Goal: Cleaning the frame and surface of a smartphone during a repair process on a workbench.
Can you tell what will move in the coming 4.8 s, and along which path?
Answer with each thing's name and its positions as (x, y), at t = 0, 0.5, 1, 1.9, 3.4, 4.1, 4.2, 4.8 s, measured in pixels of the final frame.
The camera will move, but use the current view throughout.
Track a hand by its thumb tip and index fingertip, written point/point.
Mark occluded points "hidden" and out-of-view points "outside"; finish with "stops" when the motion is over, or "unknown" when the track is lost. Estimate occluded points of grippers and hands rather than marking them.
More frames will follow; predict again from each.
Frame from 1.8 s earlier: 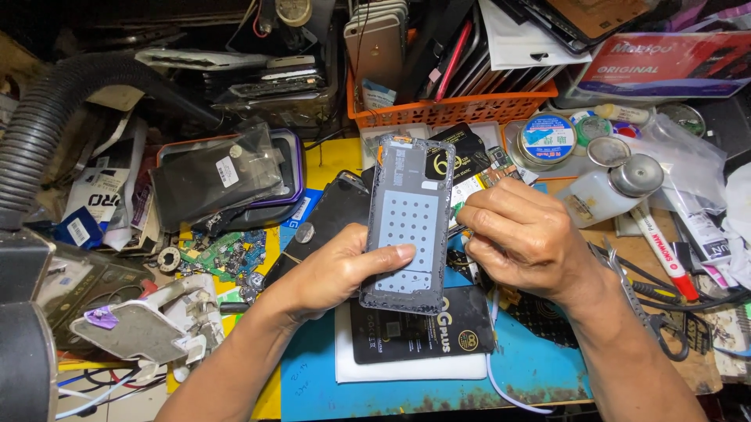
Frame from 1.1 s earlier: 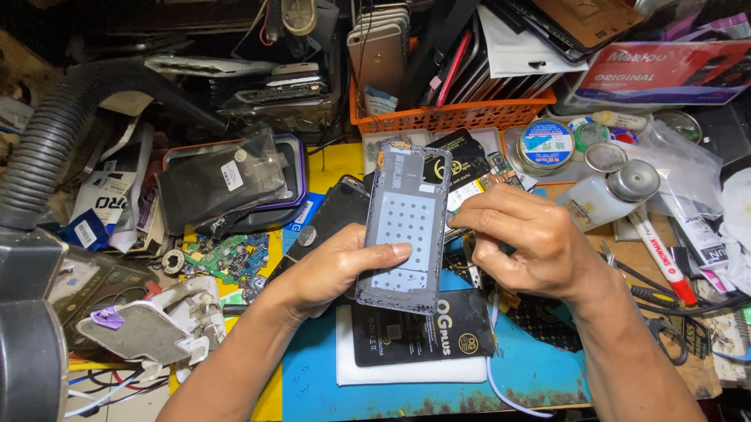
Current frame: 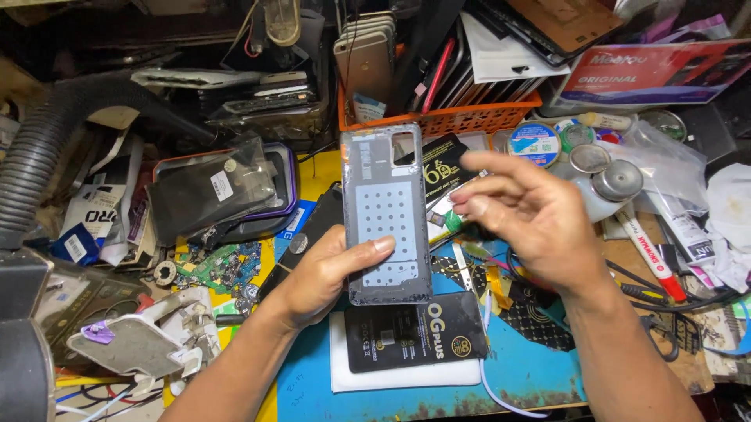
phone back cover: (386, 215) (390, 217) (399, 229) (424, 247) stops
teal-handled craft knife: (520, 184) (642, 126) (642, 188) (554, 403) hidden hidden hidden (458, 395)
black-handled scissors: (651, 326) (651, 326) (651, 326) (651, 326) (651, 326) (651, 326) (651, 326) (639, 312)
left hand: (390, 246)/(410, 249) (403, 242)/(408, 241) (406, 252)/(399, 232) outside/(529, 348) (513, 409)/(494, 408) (530, 362)/(527, 396) (541, 367)/(529, 398) (538, 308)/(541, 322)
right hand: (472, 209)/(465, 160) (671, 142)/(649, 124) (655, 193)/(642, 181) (603, 415)/(602, 402) (569, 405)/(551, 404) (564, 378)/(561, 350) (556, 371)/(550, 359) (638, 314)/(639, 303)

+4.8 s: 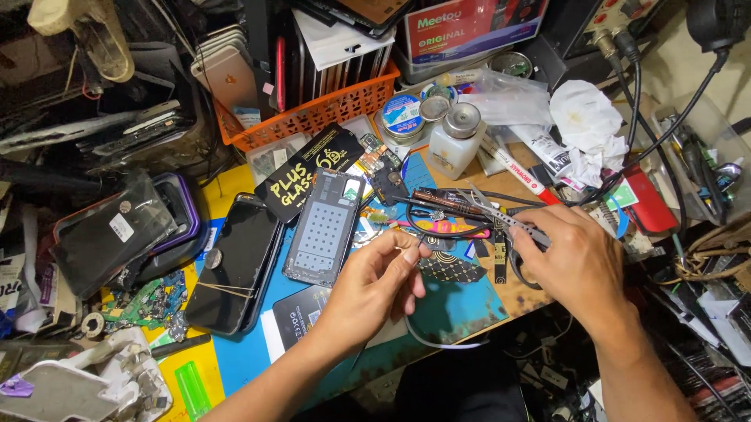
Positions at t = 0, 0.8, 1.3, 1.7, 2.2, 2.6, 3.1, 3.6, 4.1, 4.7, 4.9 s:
phone back cover: (324, 227) (324, 227) (324, 227) (324, 227) (324, 227) (324, 227) (324, 227) (324, 227) (322, 226) (325, 184) (308, 215)
teal-handled craft knife: (366, 342) (366, 343) (366, 343) hidden hidden hidden (388, 316) (415, 283) (395, 217) (381, 154) (345, 164)
black-handled scissors: (516, 226) (520, 227) (535, 229) (482, 283) (489, 296) (515, 272) (524, 242) (523, 209) (532, 212) stops
left hand: (414, 246)/(427, 259) (422, 247)/(445, 259) (422, 233)/(444, 249) (451, 257)/(446, 278) (458, 266)/(457, 287) (461, 264)/(469, 275) (419, 232)/(432, 240) (386, 223)/(405, 235) (308, 230)/(277, 178) (316, 200)/(318, 166) (297, 198)/(308, 187)
right hand: (519, 229)/(521, 220) (526, 235)/(523, 216) (545, 250)/(535, 225) (497, 291)/(487, 276) (503, 303)/(496, 294) (531, 284)/(526, 266) (534, 250)/(532, 235) (522, 209)/(524, 199) (378, 228)/(381, 221) (347, 177)/(363, 158) (325, 201)/(325, 174)

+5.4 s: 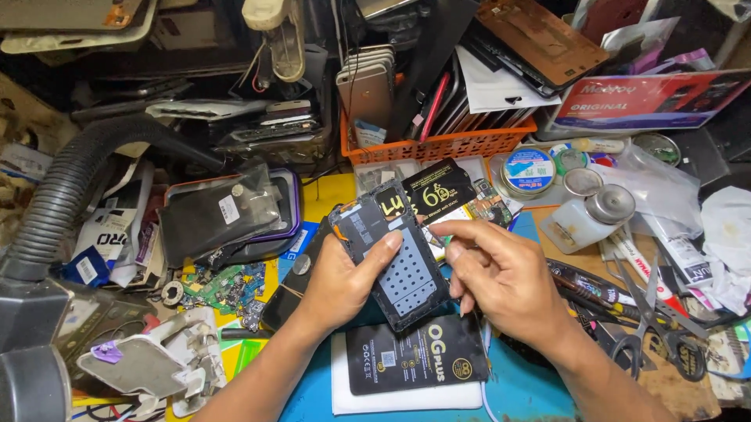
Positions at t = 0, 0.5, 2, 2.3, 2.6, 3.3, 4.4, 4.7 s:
phone back cover: (390, 256) (396, 258) (396, 262) (396, 268) (400, 268) (394, 265) (383, 248) (380, 254)
teal-handled craft knife: (437, 238) (440, 243) (433, 246) (436, 254) (435, 252) (426, 237) (474, 236) hidden
left hand: (396, 234)/(405, 231) (404, 240)/(412, 214) (406, 244)/(408, 215) (410, 250)/(415, 219) (412, 248)/(418, 221) (407, 234)/(410, 227) (387, 221)/(391, 214) (385, 229)/(385, 209)
right hand: (456, 253)/(436, 230) (449, 255)/(436, 229) (445, 256)/(429, 241) (446, 260)/(429, 247) (443, 257)/(429, 246) (443, 255)/(425, 245) (486, 247)/(480, 226) (471, 241)/(470, 225)

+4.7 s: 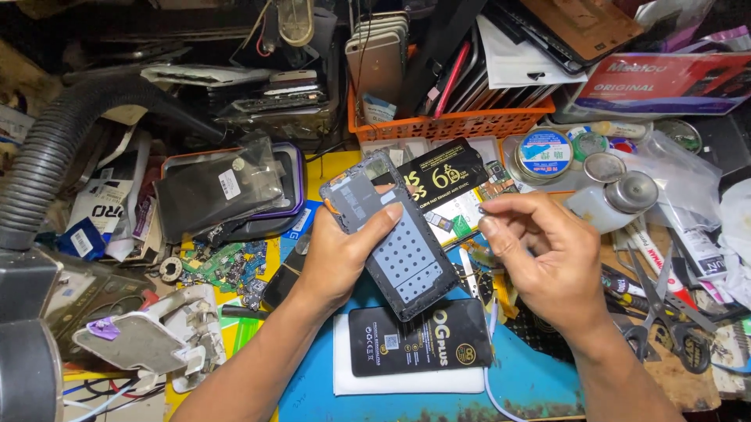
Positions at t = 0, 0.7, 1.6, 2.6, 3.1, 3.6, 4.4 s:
phone back cover: (388, 237) (410, 251) (430, 275) (414, 267) (415, 273) (426, 289) (423, 301)
left hand: (395, 211)/(395, 190) (421, 232)/(427, 207) (442, 259)/(451, 227) (423, 238)/(433, 214) (423, 239)/(437, 218) (441, 260)/(453, 231) (439, 264)/(448, 265)
right hand: (486, 227)/(485, 210) (478, 244)/(527, 266) (467, 248)/(470, 254) (491, 235)/(510, 270) (526, 220)/(503, 175) (476, 233)/(464, 210) (482, 230)/(468, 223)

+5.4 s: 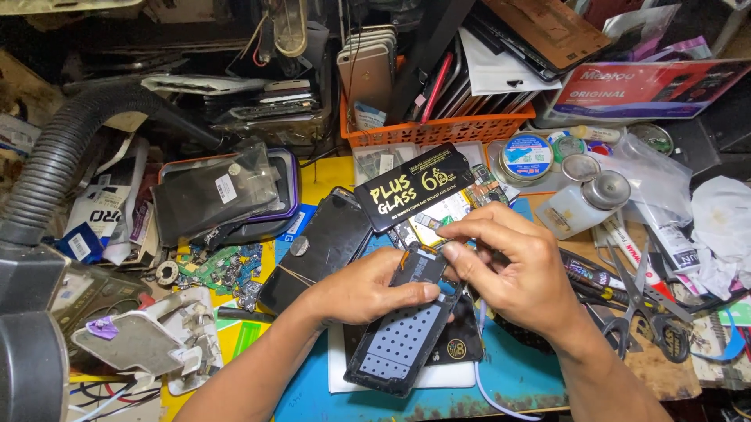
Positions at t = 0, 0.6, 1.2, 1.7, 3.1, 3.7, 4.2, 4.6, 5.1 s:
phone back cover: (406, 321) (418, 181) (386, 238) (378, 228) (473, 222) (597, 237) (468, 288) (403, 269) (399, 273)
smartphone with OG Plus screen film: (417, 339) (417, 339) (417, 339) (417, 339) (417, 339) (420, 335) (399, 263) (399, 272) (396, 274)
teal-handled craft knife: hidden (533, 260) (523, 251) (514, 243) hidden (690, 333) (565, 332) (462, 331) (462, 331)
left hand: (441, 283)/(436, 300) (417, 266)/(431, 208) (414, 256)/(425, 251) (412, 254)/(417, 244) (372, 225)/(399, 190) (451, 374)/(439, 299) (385, 209)/(454, 223) (375, 218)/(429, 224) (413, 253)/(430, 251)
right hand: (449, 247)/(440, 236) (511, 200)/(507, 191) (456, 246)/(456, 246) (456, 233)/(453, 224) (529, 256)/(535, 248) (624, 248)/(625, 254) (531, 270)/(529, 255) (441, 269)/(428, 267) (444, 252)/(442, 231)

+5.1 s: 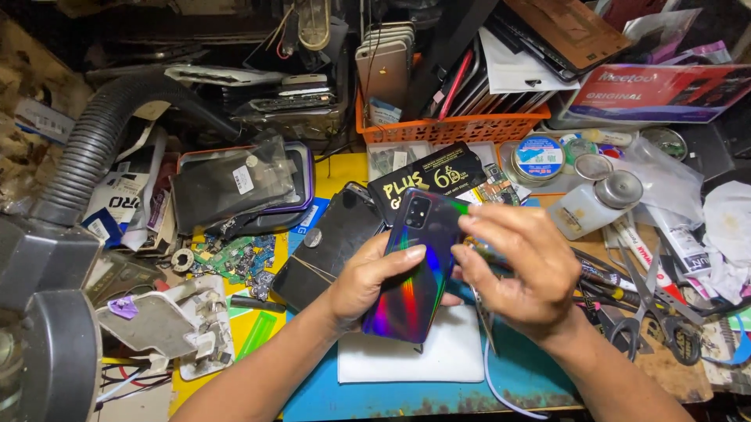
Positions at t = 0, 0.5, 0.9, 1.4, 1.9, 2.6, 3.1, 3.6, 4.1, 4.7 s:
phone back cover: (417, 266) (421, 275) (425, 279) (426, 276) (432, 274) (398, 240) (373, 222) (382, 232) (376, 228) (390, 224)
smartphone with OG Plus screen film: (415, 267) (421, 277) (425, 280) (426, 276) (432, 269) (397, 241) (371, 225) (382, 234) (374, 230) (387, 228)
left hand: (431, 247)/(448, 246) (434, 259)/(462, 259) (450, 278)/(460, 293) (445, 277)/(452, 287) (436, 288)/(453, 270) (378, 204)/(424, 200) (379, 203)/(381, 189) (381, 215)/(421, 211) (367, 201)/(385, 203) (400, 232)/(364, 176)
right hand: (463, 246)/(462, 225) (456, 211)/(446, 206) (445, 218)/(445, 220) (458, 243)/(447, 233) (463, 260)/(459, 243) (433, 252)/(442, 215) (409, 275)/(400, 257) (418, 278)/(419, 257) (404, 278)/(407, 263) (415, 276)/(416, 241)

